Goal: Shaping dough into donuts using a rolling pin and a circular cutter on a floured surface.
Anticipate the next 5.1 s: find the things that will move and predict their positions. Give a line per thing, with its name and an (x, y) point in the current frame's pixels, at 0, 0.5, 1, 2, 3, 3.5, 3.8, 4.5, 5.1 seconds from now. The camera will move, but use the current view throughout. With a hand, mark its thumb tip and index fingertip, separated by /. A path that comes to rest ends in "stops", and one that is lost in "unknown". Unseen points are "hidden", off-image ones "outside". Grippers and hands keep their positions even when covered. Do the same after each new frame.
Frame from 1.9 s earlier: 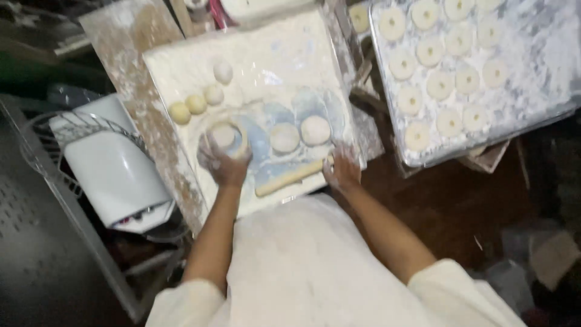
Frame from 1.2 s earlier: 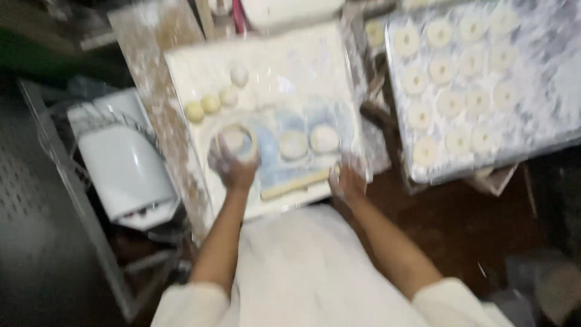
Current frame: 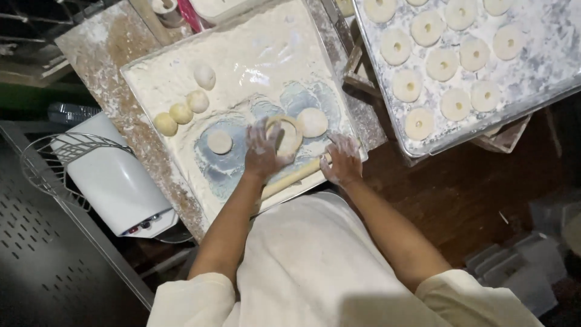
wooden ring cutter: (282, 136) (267, 114) (278, 126) (274, 132) (330, 102) (349, 112) (328, 101) (339, 106) (300, 111)
round dough piece: (286, 138) (269, 116) (277, 128) (276, 137) (255, 114) stops
round dough piece: (311, 122) (311, 122) (311, 122) (311, 122) (322, 106) (336, 115) (317, 101) (333, 109) (302, 113)
left hand: (294, 158)/(278, 122) (288, 125)/(255, 101) (288, 150)/(273, 114) (286, 147)/(267, 121) (325, 133)/(317, 104) (353, 130)/(339, 94) (353, 115)/(335, 88) (371, 111)/(355, 78) (321, 122)/(308, 95)
right hand: (321, 160)/(329, 152) (324, 160)/(332, 148) (321, 158)/(325, 150) (318, 177)/(323, 163) (310, 172)/(312, 156) (319, 164)/(319, 148) (323, 162)/(324, 147) (325, 164)/(327, 157) (337, 134)/(340, 118)

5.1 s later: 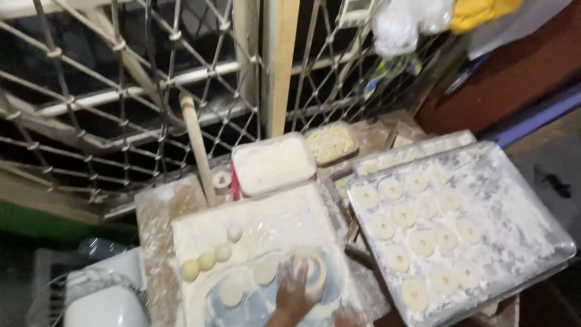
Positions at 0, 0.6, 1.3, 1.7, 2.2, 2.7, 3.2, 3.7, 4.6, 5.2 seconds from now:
wooden ring cutter: (306, 271) (318, 259) (308, 257) (320, 256) (267, 276) (289, 279) outside outside stops
round dough piece: (265, 272) (265, 272) (265, 272) (265, 272) (264, 274) (291, 282) (289, 272) stops
round dough piece: (308, 271) (321, 259) (309, 255) (320, 255) stops
small metal hole cutter: hidden hidden hidden hidden hidden hidden outside (277, 314) (230, 295) (286, 281)
left hand: (324, 281)/(313, 257) (328, 283)/(321, 253) (328, 285)/(316, 254) (328, 285)/(321, 255) (280, 290)/(260, 266) (301, 303)/(281, 269) outside (265, 312)/(272, 310) (230, 291)/(236, 292) (282, 279)/(287, 279)
right hand: (339, 293)/(342, 278) (331, 326)/(334, 310) (330, 315)/(332, 307) (329, 316)/(333, 310) (328, 322)/(335, 320) outside outside (283, 315)/(278, 302) (302, 306)/(299, 302) (304, 304)/(304, 300)

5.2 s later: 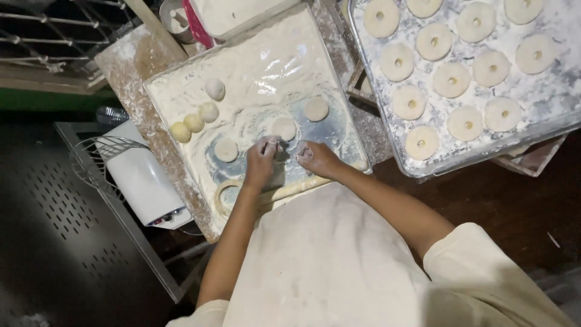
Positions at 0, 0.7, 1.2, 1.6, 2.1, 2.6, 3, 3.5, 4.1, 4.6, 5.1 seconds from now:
round dough piece: (284, 128) (284, 128) (284, 128) (284, 128) (284, 128) (289, 132) (293, 139) (283, 148) (356, 122) (567, 34) outside
round dough piece: (316, 109) (316, 109) (316, 109) (316, 109) (307, 115) (311, 161) (487, 114) (567, 94) (548, 101) stops
small metal hole cutter: (274, 142) (286, 133) (319, 110) (320, 114) (298, 169) hidden hidden hidden hidden hidden hidden
left hand: (269, 140)/(277, 139) (279, 130)/(288, 132) (318, 105)/(324, 108) (320, 106)/(325, 110) (311, 163)/(307, 162) (293, 146)/(280, 124) (301, 146)/(290, 137) (293, 154)/(280, 149) (363, 127)/(358, 113) (407, 123)/(389, 105) (354, 159)/(344, 146)
right hand: (297, 161)/(298, 157) (301, 163)/(300, 158) (322, 130)/(335, 112) (323, 128)/(334, 113) (307, 122)/(317, 107) (315, 157)/(312, 154) (502, 138)/(503, 113) outside outside outside outside

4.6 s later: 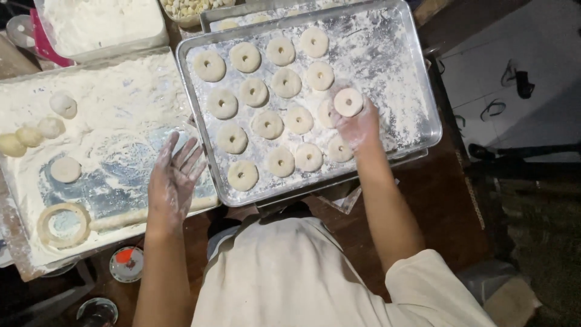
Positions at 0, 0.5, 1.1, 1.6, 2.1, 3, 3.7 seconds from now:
round dough piece: (65, 169) (65, 169) (65, 169) (70, 170) (80, 168) (46, 184) (42, 171)
round dough piece: (348, 102) (349, 34) stops
small metal hole cutter: hidden hidden hidden (113, 199) (126, 164) hidden (129, 189)
left hand: (169, 143)/(176, 130) (138, 176)/(147, 166) (91, 192)/(99, 182) (64, 172)/(52, 161) (68, 171)/(61, 156) (21, 183)/(32, 172) (20, 171)/(30, 159)
right hand: (361, 92)/(351, 90) (349, 22)/(366, 17) (334, 54)/(342, 25) (137, 185)/(133, 164) (129, 172)/(134, 168) (69, 185)/(75, 180) outside

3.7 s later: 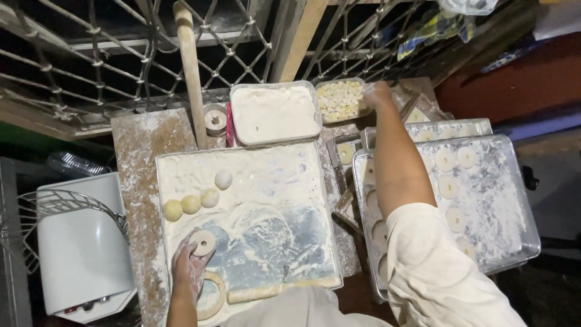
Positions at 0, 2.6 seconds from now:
left hand: (196, 244)/(196, 230) (227, 242)/(226, 234)
right hand: (365, 99)/(367, 96) (366, 122)/(359, 110)

